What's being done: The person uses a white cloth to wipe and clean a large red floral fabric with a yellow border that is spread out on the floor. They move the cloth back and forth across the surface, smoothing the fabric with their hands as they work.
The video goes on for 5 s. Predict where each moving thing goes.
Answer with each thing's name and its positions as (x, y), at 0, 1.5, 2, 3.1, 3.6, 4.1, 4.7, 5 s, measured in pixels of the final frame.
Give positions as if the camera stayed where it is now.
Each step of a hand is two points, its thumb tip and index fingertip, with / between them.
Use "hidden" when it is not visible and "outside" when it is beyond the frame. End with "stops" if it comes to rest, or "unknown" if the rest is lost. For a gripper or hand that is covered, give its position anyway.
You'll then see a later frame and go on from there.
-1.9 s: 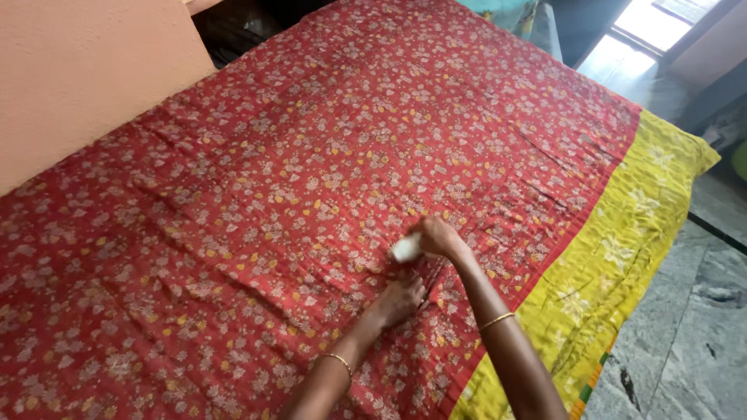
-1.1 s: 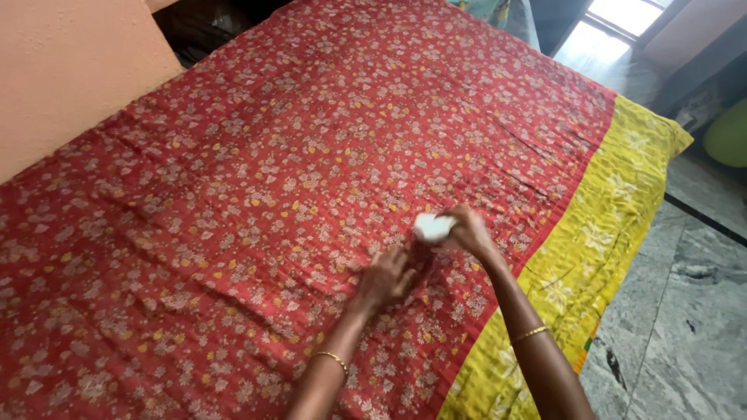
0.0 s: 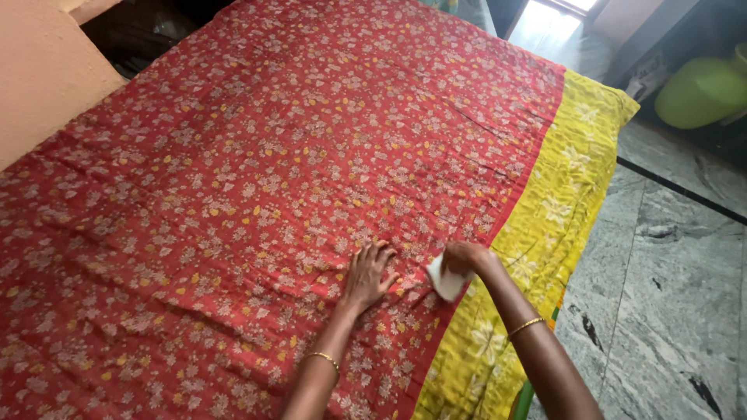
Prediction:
white wiping cloth: (445, 278) (392, 239) (376, 205) (283, 222) (216, 283) (273, 234) (216, 244) (265, 202)
left hand: (395, 275)/(390, 249) (348, 262)/(338, 238) (336, 305)/(311, 247) (209, 337)/(193, 313) (193, 346)/(199, 325) (183, 329)/(163, 319) (174, 312)/(164, 285) (141, 314)/(90, 312)
right hand: (458, 268)/(445, 272) (412, 245)/(400, 234) (395, 215)/(386, 201) (282, 236)/(276, 215) (233, 301)/(218, 280) (281, 251)/(278, 230) (235, 256)/(229, 237) (274, 223)/(265, 199)

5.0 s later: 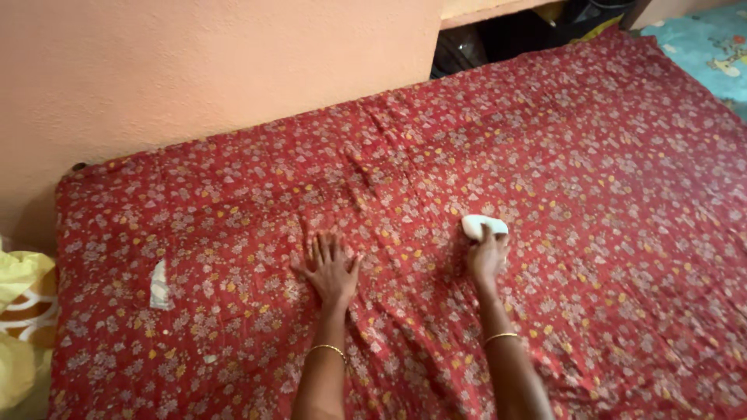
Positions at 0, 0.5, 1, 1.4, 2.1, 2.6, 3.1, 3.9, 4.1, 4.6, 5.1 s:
white wiping cloth: (483, 226) (356, 241) (453, 189) (369, 202) (404, 176) (325, 192) (374, 248) (483, 270) (490, 302) (571, 362) (607, 350)
left hand: (364, 255)/(335, 233) (329, 246)/(300, 231) (327, 242)/(331, 214) (341, 227)/(318, 209) (337, 223)/(316, 204) (337, 225)/(316, 207) (340, 234)/(324, 214) (412, 257)/(407, 233) (435, 267)/(429, 242) (494, 314)/(493, 272) (534, 354)/(535, 297)
right hand: (479, 247)/(485, 224) (356, 263)/(350, 244) (454, 207)/(465, 181) (368, 213)/(366, 199) (402, 187)/(394, 166) (334, 196)/(328, 178) (385, 248)/(372, 240) (506, 286)/(485, 271) (509, 310)/(491, 300) (604, 364)/(584, 356) (640, 367)/(605, 349)

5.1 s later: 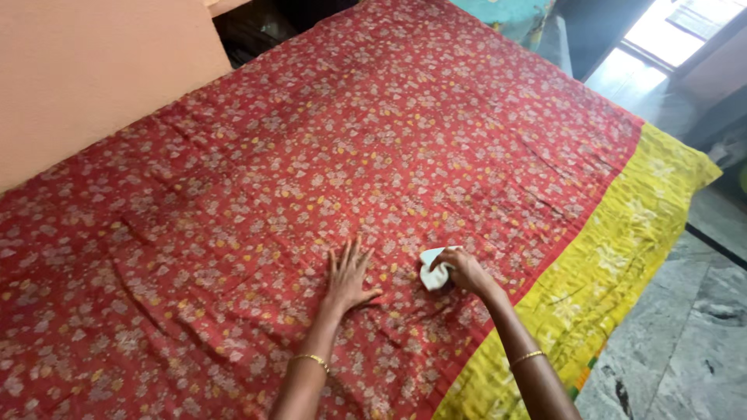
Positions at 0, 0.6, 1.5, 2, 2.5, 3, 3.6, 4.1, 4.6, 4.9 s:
white wiping cloth: (434, 267) (486, 226) (570, 248) (520, 265) (555, 299) (516, 328) (548, 352) (566, 362) (480, 296) (474, 319)
left hand: (382, 295)/(370, 245) (383, 299)/(367, 253) (385, 298)/(369, 251) (392, 283)/(374, 249) (387, 273)/(374, 247) (383, 291)/(374, 251) (387, 291)/(379, 263) (384, 290)/(378, 264) (422, 349)/(429, 315) (419, 350)/(427, 318)
right hand: (458, 270)/(432, 267) (504, 237)/(489, 227) (583, 253)/(578, 246) (533, 280)/(521, 265) (566, 296)/(562, 287) (510, 336)/(506, 321) (533, 368)/(543, 353) (560, 373)/(566, 365) (493, 307)/(491, 293) (482, 331)/(472, 319)

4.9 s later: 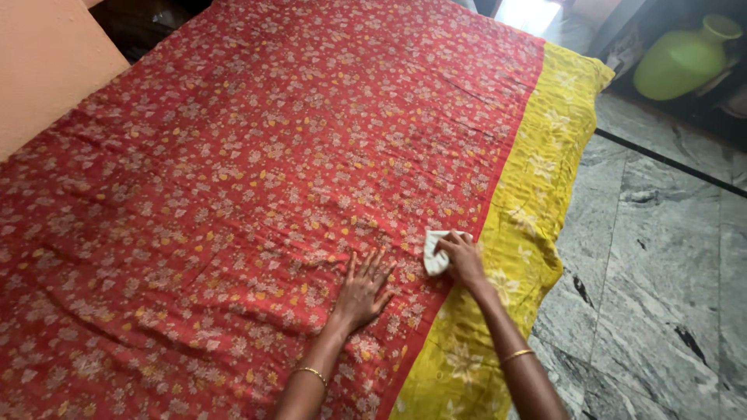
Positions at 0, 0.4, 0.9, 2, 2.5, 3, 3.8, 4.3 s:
white wiping cloth: (440, 251) (534, 249) (526, 238) (432, 298) (337, 234) (288, 308) (361, 249) (424, 319)
left hand: (395, 291)/(395, 259) (392, 296)/(398, 269) (389, 294)/(392, 266) (312, 285)/(283, 258) (238, 311)/(206, 291) (226, 314)/(192, 297) (321, 350)/(346, 341) (296, 320)/(273, 285)
right hand: (450, 259)/(438, 251) (523, 250)/(524, 246) (518, 253)/(530, 236) (446, 285)/(429, 281) (353, 236)/(343, 224) (317, 300)/(289, 307) (382, 247)/(359, 245) (426, 303)/(421, 306)

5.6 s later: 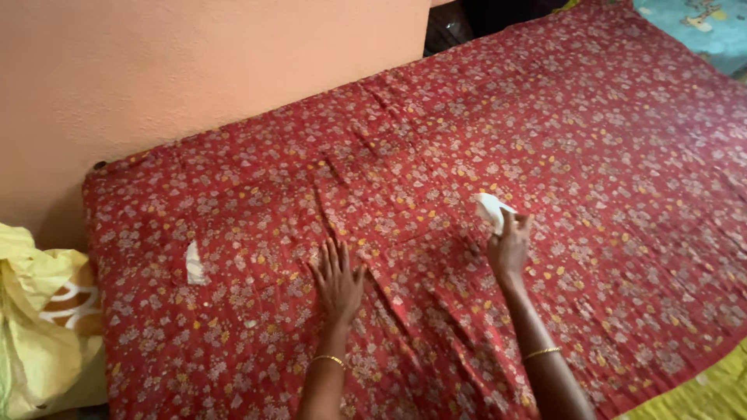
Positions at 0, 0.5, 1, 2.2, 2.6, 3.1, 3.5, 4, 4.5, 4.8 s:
white wiping cloth: (493, 211) (410, 228) (407, 202) (435, 180) (402, 183) (357, 196) (386, 235) (440, 300) (373, 271) (397, 306)
left hand: (367, 266)/(341, 241) (344, 257)/(329, 245) (323, 253)/(315, 245) (296, 245)/(283, 241) (323, 236)/(302, 211) (320, 227)/(293, 215) (340, 242)/(305, 229) (369, 291)/(335, 253) (349, 280)/(338, 262) (346, 271)/(341, 264)
right hand: (500, 234)/(503, 211) (406, 245)/(407, 226) (416, 213)/(416, 196) (442, 196)/(442, 176) (400, 196)/(401, 180) (372, 203)/(364, 188) (402, 239)/(389, 231) (455, 292)/(437, 281) (387, 282)/(372, 275) (409, 307)/(398, 306)

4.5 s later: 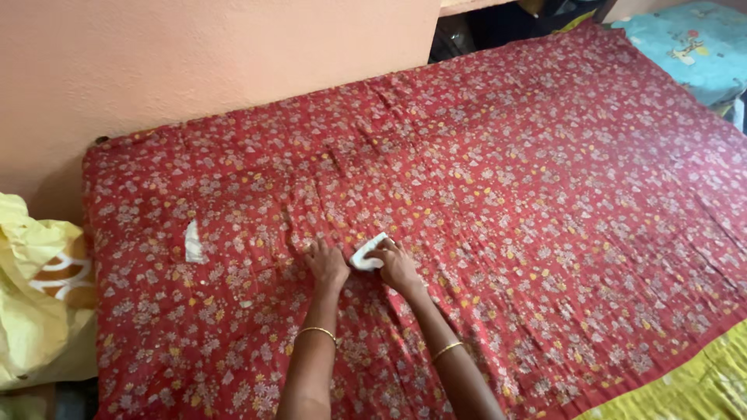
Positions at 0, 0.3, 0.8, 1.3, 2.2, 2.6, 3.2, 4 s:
white wiping cloth: (368, 253) (389, 289) (443, 254) (486, 321) (552, 352) (622, 375) (642, 396) (725, 394)
left hand: (341, 262)/(332, 245) (340, 253)/(336, 246) (409, 256)/(404, 240) (440, 303)/(431, 245) (514, 340)/(512, 274) (527, 351)/(537, 283) (539, 363)/(566, 301) (562, 367)/(582, 310)
right hand: (380, 265)/(366, 257) (400, 290)/(389, 289) (460, 263)/(445, 254) (505, 326)/(485, 327) (568, 356)/(549, 350) (647, 375)/(646, 375) (658, 407)/(640, 400) (696, 402)/(719, 402)

